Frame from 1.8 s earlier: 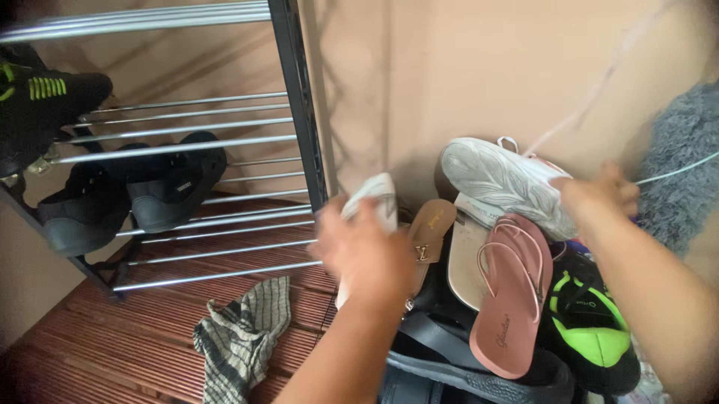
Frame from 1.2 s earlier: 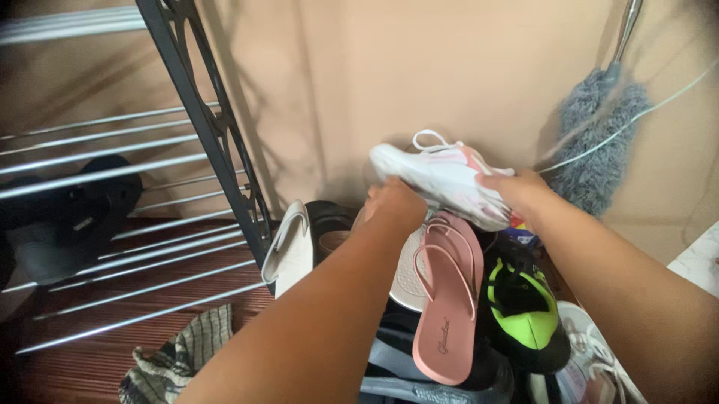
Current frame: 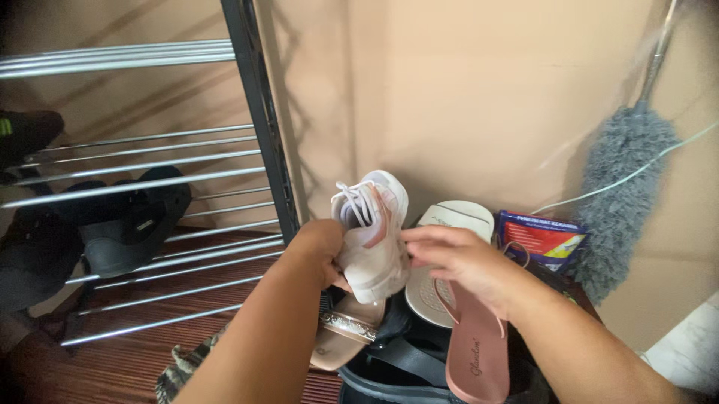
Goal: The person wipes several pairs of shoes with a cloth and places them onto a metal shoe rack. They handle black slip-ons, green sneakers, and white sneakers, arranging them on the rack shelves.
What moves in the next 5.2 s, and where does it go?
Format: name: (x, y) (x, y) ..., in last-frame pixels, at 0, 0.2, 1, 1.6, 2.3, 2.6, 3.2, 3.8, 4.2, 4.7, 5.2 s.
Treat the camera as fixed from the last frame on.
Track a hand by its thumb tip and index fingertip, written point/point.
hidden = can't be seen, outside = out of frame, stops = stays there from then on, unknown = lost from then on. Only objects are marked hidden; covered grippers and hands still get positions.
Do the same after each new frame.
white and pink sneaker: (373, 236) (370, 240) (420, 257) (392, 249) (222, 356) stops
pink strappy flat sandal: hidden hidden hidden (517, 163) (234, 249) (115, 255) outside outside outside outside outside
left hand: (350, 231)/(365, 240) (338, 234)/(349, 227) (515, 318)/(503, 284) (488, 182)/(472, 188) (206, 272)/(236, 277) (4, 291)/(80, 285) outside outside unknown
right hand: (420, 250)/(409, 236) (478, 235)/(468, 224) (502, 250)/(501, 239) (530, 123)/(531, 82) (272, 212)/(244, 209) (198, 206)/(192, 156) outside unknown

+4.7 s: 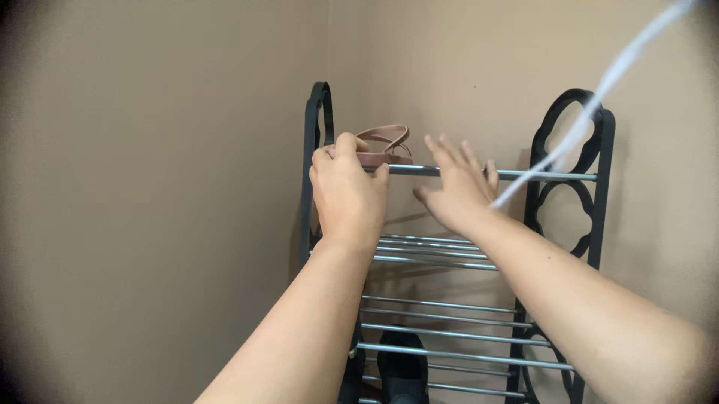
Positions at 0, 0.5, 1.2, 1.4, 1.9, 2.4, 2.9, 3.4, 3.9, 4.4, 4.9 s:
white hotel slide slipper: outside outside outside outside outside outside outside outside outside outside (556, 337)
pink strappy flat sandal: (374, 150) (372, 123) (375, 128) (372, 128) (376, 137) (379, 162) stops
left hand: (385, 170)/(364, 149) (375, 144)/(359, 131) (368, 143)/(346, 129) (364, 145)/(347, 133) (365, 145)/(346, 138) (346, 168)/(345, 138) (413, 348)/(391, 305) outside outside outside (645, 389)/(644, 354)
right hand: (414, 192)/(427, 140) (422, 210)/(426, 142) (420, 208)/(427, 140) (420, 212)/(426, 141) (423, 215)/(430, 145) (441, 248)/(446, 178) (506, 374)/(497, 310) outside outside outside (634, 326)/(651, 291)

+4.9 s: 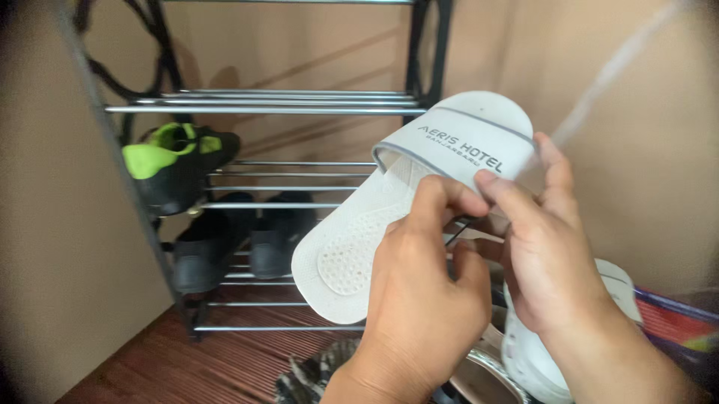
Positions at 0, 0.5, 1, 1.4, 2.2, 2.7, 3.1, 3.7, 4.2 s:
white hotel slide slipper: (404, 202) (367, 108) outside outside outside stops
white and pink sneaker: (537, 353) (537, 353) (537, 353) (537, 353) (537, 353) (565, 288) (515, 288) (398, 365) (377, 352)
tan sandal with clear heel: (481, 376) (481, 376) (481, 376) (481, 376) (481, 376) (481, 376) (481, 376) (482, 352) (547, 338)
left hand: (464, 247)/(471, 209) (304, 199)/(311, 205) outside outside (440, 143)/(453, 181) (597, 359)/(610, 300) (517, 321)/(481, 307) (379, 396)/(372, 354) (486, 216)/(465, 200)
right hand: (489, 180)/(533, 139) (430, 82)/(468, 5) (364, 93)/outside (408, 120)/(428, 49) (519, 204)/(509, 156) (713, 281)/(699, 266) (626, 302)/(601, 289) (486, 326)/(499, 281) (549, 324)/(511, 263)

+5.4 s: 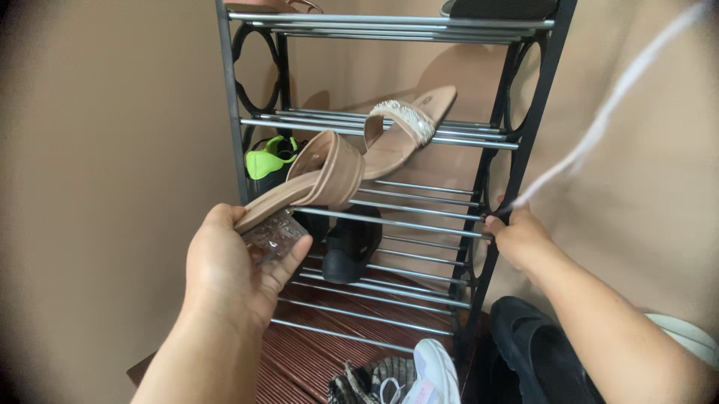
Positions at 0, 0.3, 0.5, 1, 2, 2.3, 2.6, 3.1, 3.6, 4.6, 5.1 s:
tan sandal with clear heel: (343, 166) (373, 216) (370, 230) (348, 169) (340, 148) (356, 163) (376, 168) (383, 171) stops
black rubber slip-on shoe: (528, 342) (528, 342) (528, 342) (528, 342) (528, 342) (528, 342) (528, 342) (528, 342) (528, 342) (517, 345) (529, 370)
left hand: (235, 209)/(271, 210) (273, 227)/(303, 234) (290, 237)/(319, 242) (301, 179)/(303, 190) (339, 176)/(322, 148) (350, 183)/(334, 164) (381, 191)/(362, 169) (388, 193)/(367, 173) (380, 215)/(353, 162) (538, 380)/(487, 365) (511, 357)/(481, 343)
right hand: (488, 218)/(499, 202) (482, 241)/(520, 195) (474, 245)/(511, 182) (423, 283)/(432, 215) (428, 286)/(432, 212) (425, 284)/(430, 210) (426, 285)/(429, 211) (426, 285)/(432, 210) (426, 289)/(433, 223) outside/(633, 390) (595, 386)/(601, 361)

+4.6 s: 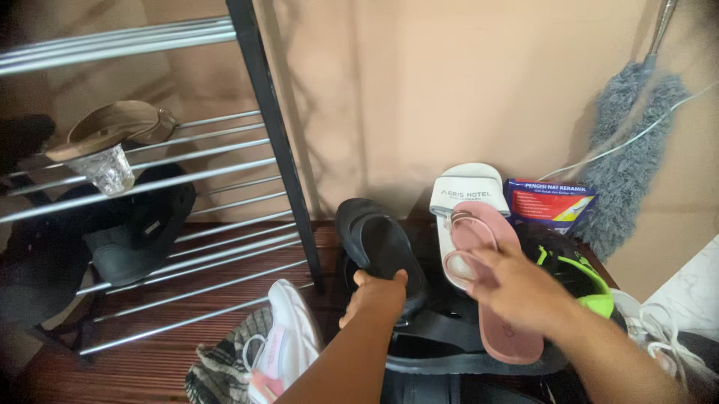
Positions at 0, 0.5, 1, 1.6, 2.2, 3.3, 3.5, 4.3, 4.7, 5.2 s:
black rubber slip-on shoe: (380, 252) (385, 279) (151, 357) (225, 274) (238, 239) (239, 192) (250, 194) (240, 190) stops
left hand: (401, 278)/(360, 283) (363, 278)/(340, 272) (67, 333)/(81, 333) (230, 299)/(206, 311) (276, 274)/(235, 282) (270, 205)/(237, 227) (267, 207)/(238, 228) (168, 280)/(173, 271) (45, 273)/(62, 283) (42, 266)/(36, 265)
right hand: (469, 285)/(472, 249) (441, 264)/(444, 237) (233, 296)/(234, 268) (249, 296)/(263, 250) (271, 298)/(281, 252) (277, 262)/(277, 204) (304, 230)/(304, 193) (320, 217)/(349, 176) (256, 265)/(256, 275) (254, 209)/(249, 214)

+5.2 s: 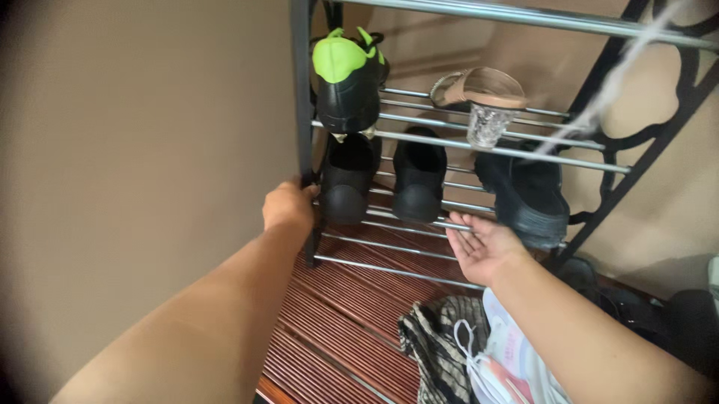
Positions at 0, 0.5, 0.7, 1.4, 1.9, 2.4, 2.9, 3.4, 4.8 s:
white and pink sneaker: (511, 359) (511, 359) (511, 359) (511, 359) (539, 393) outside stops
striped gray cloth: (440, 342) (440, 342) (440, 342) (440, 342) (435, 344) (557, 309) (707, 375) outside (709, 140)
left hand: (316, 186)/(304, 182) (306, 190)/(293, 190) (308, 189)/(294, 201) (373, 268)/(333, 259) (408, 367)/(409, 344) (534, 279)/(502, 253) (672, 285)/(641, 251) (715, 262)/outside (656, 127)/(656, 80)
right hand: (475, 217)/(469, 219) (464, 226)/(453, 226) (500, 256)/(493, 250) (535, 334)/(540, 306) (511, 392)/(511, 380) outside/(654, 375) (654, 323)/(653, 253) (645, 300)/(618, 258) (676, 258)/(652, 201)

